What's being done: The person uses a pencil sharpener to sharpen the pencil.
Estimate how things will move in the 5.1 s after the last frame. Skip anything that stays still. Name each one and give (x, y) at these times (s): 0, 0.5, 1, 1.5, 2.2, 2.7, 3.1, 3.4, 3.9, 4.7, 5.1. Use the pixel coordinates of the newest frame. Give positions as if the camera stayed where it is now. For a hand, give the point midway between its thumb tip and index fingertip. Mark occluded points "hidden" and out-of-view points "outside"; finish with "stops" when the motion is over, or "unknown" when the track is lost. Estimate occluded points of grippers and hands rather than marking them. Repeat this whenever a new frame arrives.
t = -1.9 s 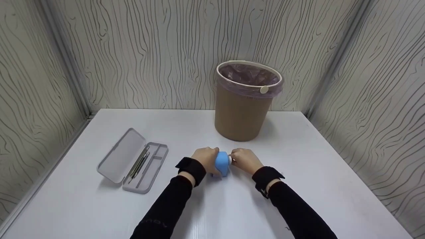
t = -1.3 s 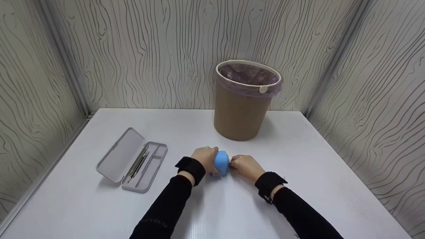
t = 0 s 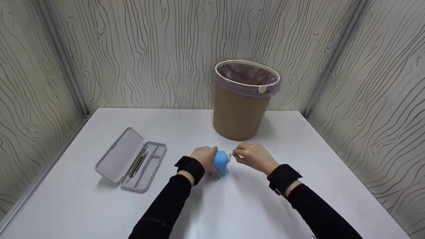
blue hand-crank pencil sharpener: (220, 163) (220, 163) (220, 163) (220, 163) (220, 163) (220, 163) (221, 163) (226, 163) stops
left hand: (223, 170) (223, 170) (223, 169) (223, 170) (223, 171) (223, 171) (225, 170) (230, 170) (233, 171) (231, 167) (212, 165)
right hand: (240, 162) (234, 154) (235, 163) (237, 170) (237, 177) (236, 176) (236, 167) stops

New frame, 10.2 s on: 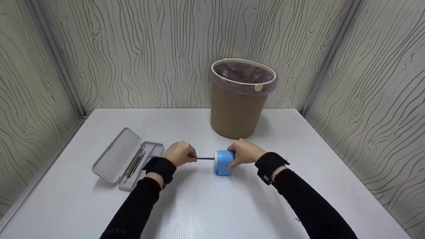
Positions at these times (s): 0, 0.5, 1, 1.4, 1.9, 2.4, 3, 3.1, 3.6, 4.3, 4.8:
dark pencil: (204, 158) (203, 158) (180, 158) (183, 156) (192, 155) (199, 149) (208, 139) (209, 137) (212, 137) (209, 137) (204, 143)
left hand: (202, 166) (201, 166) (179, 167) (183, 167) (191, 166) (200, 162) (212, 152) (213, 150) (215, 151) (213, 152) (208, 147)
right hand: (232, 167) (232, 167) (234, 167) (233, 166) (232, 166) (230, 160) (221, 147) (220, 146) (217, 145) (214, 146) (215, 151)

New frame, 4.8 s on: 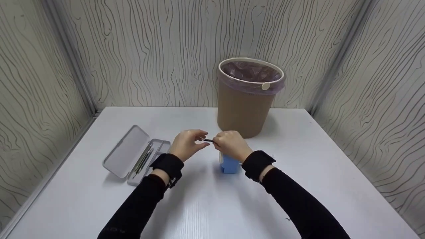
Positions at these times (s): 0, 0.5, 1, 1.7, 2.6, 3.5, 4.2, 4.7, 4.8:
dark pencil: (211, 141) (210, 144) (207, 143) (192, 152) (152, 161) (146, 162) stops
left hand: (214, 145) (214, 151) (209, 151) (194, 162) (151, 185) stops
right hand: (221, 149) (222, 149) (221, 147) (206, 151) (172, 154) (160, 158) stops

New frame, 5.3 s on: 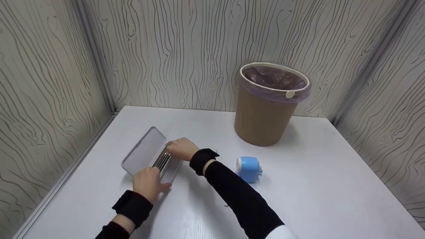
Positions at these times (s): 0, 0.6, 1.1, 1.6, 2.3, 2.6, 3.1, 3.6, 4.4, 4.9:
blue hand-crank pencil sharpener: (248, 169) (248, 169) (248, 169) (249, 171) (248, 169) (249, 167) (245, 162) (245, 161) (239, 168) (237, 169)
left hand: (170, 191) (184, 181) (211, 172) (225, 173) (234, 177) (239, 175) (245, 173) (245, 172) (237, 178) (236, 179)
right hand: (180, 158) (199, 160) (227, 164) (246, 172) (249, 172) (249, 168) (247, 166) (247, 167) (248, 170) (244, 174)

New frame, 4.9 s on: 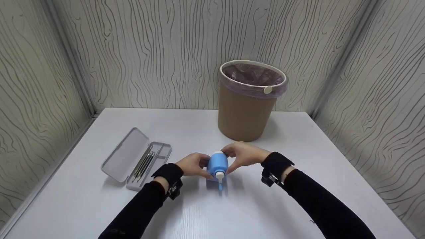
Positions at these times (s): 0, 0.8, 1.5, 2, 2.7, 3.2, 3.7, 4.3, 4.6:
right hand: (227, 170) (228, 169) (227, 171) (228, 174) (222, 179) stops

